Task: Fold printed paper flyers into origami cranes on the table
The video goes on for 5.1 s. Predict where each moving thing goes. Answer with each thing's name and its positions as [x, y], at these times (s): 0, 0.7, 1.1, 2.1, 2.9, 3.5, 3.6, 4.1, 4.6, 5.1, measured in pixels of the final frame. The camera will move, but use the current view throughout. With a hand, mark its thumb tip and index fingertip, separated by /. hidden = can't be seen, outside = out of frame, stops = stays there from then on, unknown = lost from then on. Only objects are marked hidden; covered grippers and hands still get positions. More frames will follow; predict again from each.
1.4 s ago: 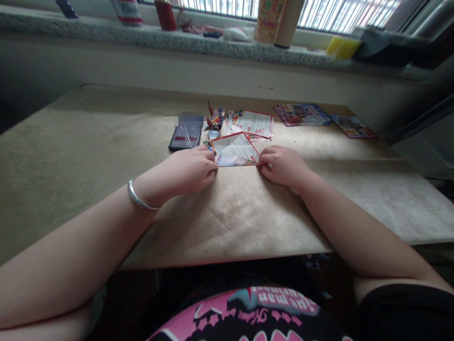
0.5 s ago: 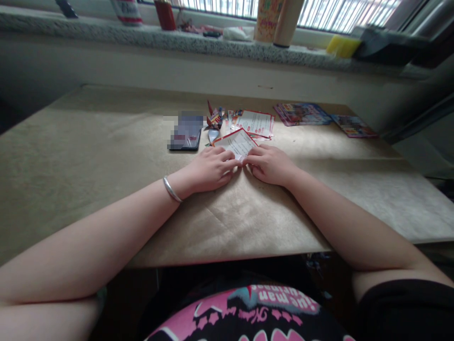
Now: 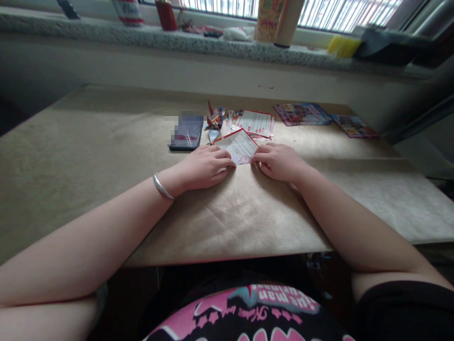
partly folded printed flyer: [240, 148] [240, 151] [241, 151] [240, 148] [241, 150] [244, 151] [244, 151] [246, 157] stops
left hand: [228, 171]/[234, 168] [215, 166]/[222, 173] [212, 167]/[218, 173] [224, 169]/[230, 169] [221, 168]/[228, 163] [227, 167]/[229, 157] [230, 171]/[232, 154] [233, 178]/[239, 169] [236, 175]/[231, 166] [235, 171]/[238, 169]
right hand: [261, 164]/[251, 165] [278, 160]/[268, 163] [276, 156]/[272, 161] [262, 162]/[253, 165] [277, 154]/[273, 158] [269, 163]/[258, 167] [265, 167]/[253, 170] [268, 156]/[257, 152] [263, 160]/[257, 162] [262, 168]/[257, 170]

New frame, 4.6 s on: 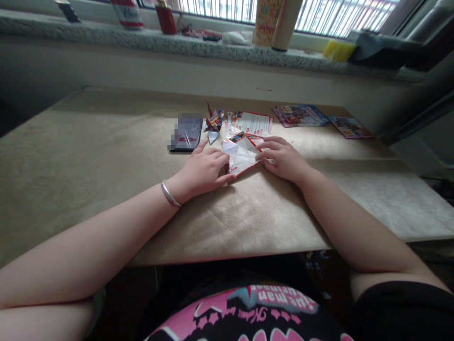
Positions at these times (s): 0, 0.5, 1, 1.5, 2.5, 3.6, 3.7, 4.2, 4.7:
partly folded printed flyer: [242, 155] [244, 158] [246, 159] [250, 159] [257, 160] [250, 162] [250, 162] [248, 162] [245, 162]
left hand: [235, 176]/[230, 167] [234, 172]/[237, 170] [232, 176]/[237, 168] [234, 183]/[243, 170] [233, 181]/[243, 166] [233, 175]/[238, 168] stops
right hand: [261, 161]/[255, 163] [260, 168]/[255, 171] [256, 168]/[254, 171] [257, 165]/[254, 167] [264, 161]/[265, 163] [250, 162]/[255, 165] [250, 162]/[255, 165] [251, 162]/[256, 164] [242, 163]/[247, 165]

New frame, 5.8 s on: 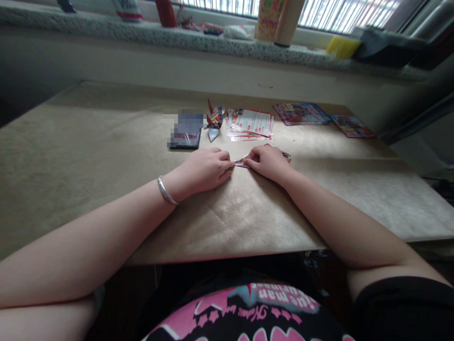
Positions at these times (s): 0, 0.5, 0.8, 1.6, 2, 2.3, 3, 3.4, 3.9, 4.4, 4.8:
partly folded printed flyer: [243, 162] [242, 162] [242, 162] [256, 159] [258, 159] [258, 159] [251, 149] [251, 150] [254, 153] stops
left hand: [231, 172]/[233, 169] [222, 168]/[225, 170] [220, 167]/[221, 170] [241, 181]/[245, 164] [241, 180]/[246, 164] [241, 180]/[246, 165] [240, 177]/[245, 167] [238, 177]/[245, 167] [238, 177]/[244, 167] [239, 176]/[246, 167] [240, 177]/[248, 167]
right hand: [245, 161]/[250, 163] [245, 161]/[250, 164] [245, 162]/[250, 164] [260, 160]/[261, 162] [263, 159]/[266, 160] [264, 158]/[266, 159] [252, 164]/[244, 167] [254, 167]/[244, 169] [267, 161]/[261, 164] [279, 159]/[271, 162] [285, 156]/[278, 160]

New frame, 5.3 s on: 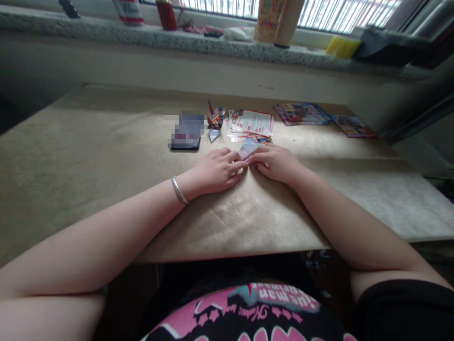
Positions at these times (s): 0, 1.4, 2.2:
left hand: [241, 177]/[247, 166] [227, 172]/[235, 173] [229, 172]/[236, 173]
right hand: [258, 164]/[248, 165] [251, 169]/[239, 170] [263, 165]/[246, 168]

